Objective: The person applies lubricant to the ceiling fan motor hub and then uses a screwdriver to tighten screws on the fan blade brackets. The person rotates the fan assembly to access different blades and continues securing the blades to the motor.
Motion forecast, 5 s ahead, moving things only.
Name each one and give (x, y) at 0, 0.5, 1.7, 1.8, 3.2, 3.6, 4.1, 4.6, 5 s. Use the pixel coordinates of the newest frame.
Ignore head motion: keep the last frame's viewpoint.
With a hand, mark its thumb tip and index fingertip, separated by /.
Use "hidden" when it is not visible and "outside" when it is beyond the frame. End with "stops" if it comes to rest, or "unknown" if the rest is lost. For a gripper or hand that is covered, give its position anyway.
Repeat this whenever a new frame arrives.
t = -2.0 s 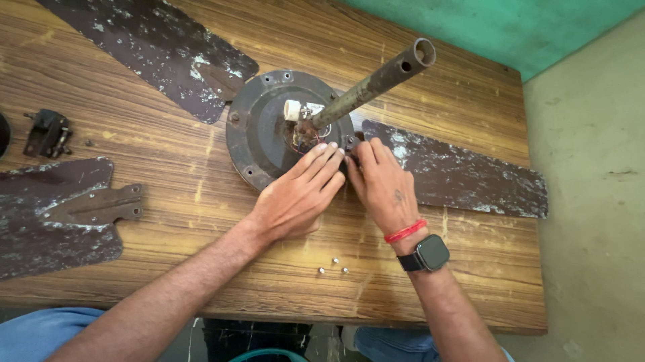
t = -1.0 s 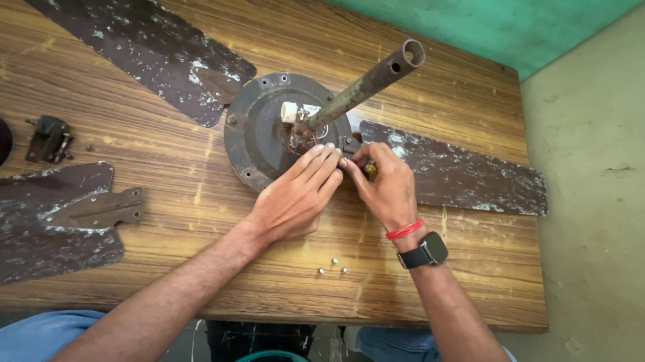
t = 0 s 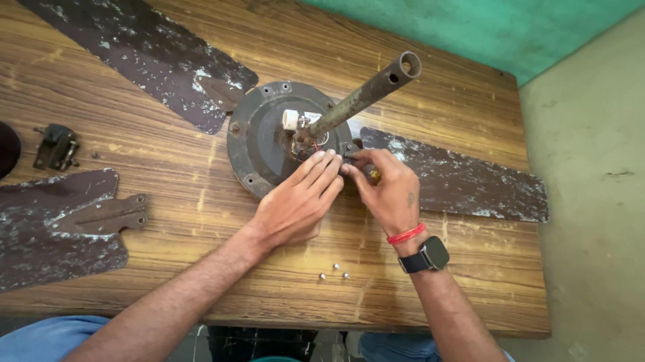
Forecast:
yellow-handled screwdriver: (374, 174) (367, 178) (373, 177) (375, 177) (401, 217) (404, 213) stops
small metal screw: hidden hidden (346, 167) (347, 168) (378, 214) (380, 210) (380, 209) (376, 210) (375, 207)
right hand: (346, 168)/(355, 156) (350, 166)/(349, 160) (350, 174)/(352, 161) (351, 174)/(354, 163) (379, 220)/(385, 212) stops

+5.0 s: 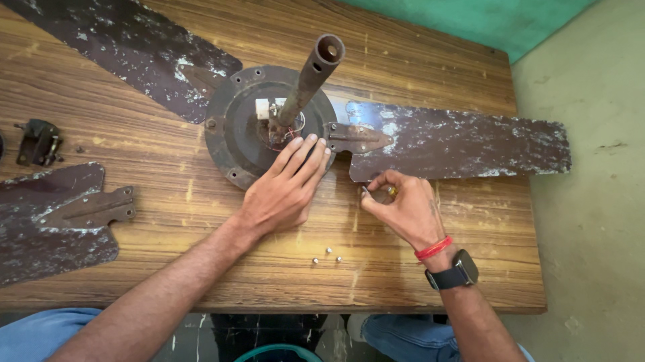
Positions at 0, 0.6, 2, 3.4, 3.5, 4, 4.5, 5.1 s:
yellow-handled screwdriver: (391, 190) (395, 189) (382, 234) (364, 155) (362, 156) (363, 157) (357, 161) (363, 154)
small metal screw: (364, 189) (361, 190) (373, 177) (328, 139) stops
left hand: (307, 189)/(324, 150) (306, 188)/(322, 149) (307, 189)/(323, 148) (303, 206)/(320, 148) (302, 206)/(320, 148) (302, 203)/(319, 148) stops
right hand: (367, 198)/(373, 189) (364, 194)/(366, 195) (372, 180)/(367, 181) (335, 149)/(333, 133) (335, 149)/(333, 134) (336, 148)/(336, 136) (335, 148)/(329, 137) (332, 147)/(340, 141)

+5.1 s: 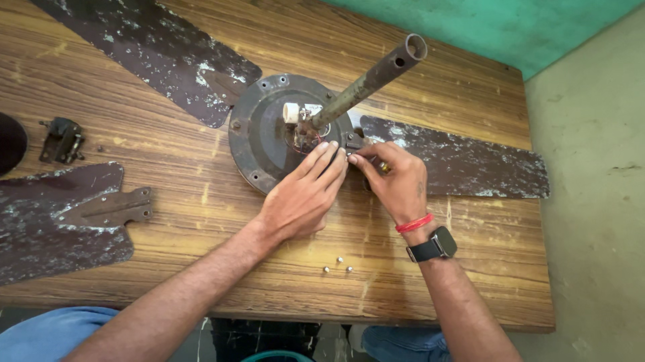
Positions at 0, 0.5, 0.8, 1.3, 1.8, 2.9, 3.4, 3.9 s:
yellow-handled screwdriver: (384, 167) (386, 167) (391, 164) (403, 151) (393, 147) (383, 145) (375, 144) (373, 146)
right hand: (353, 159)/(362, 153) (358, 155)/(360, 150) (365, 153)/(363, 148) (403, 147)/(414, 122) (389, 145)/(403, 140) (382, 152)/(414, 110) (382, 151)/(400, 127) (378, 152)/(395, 135)

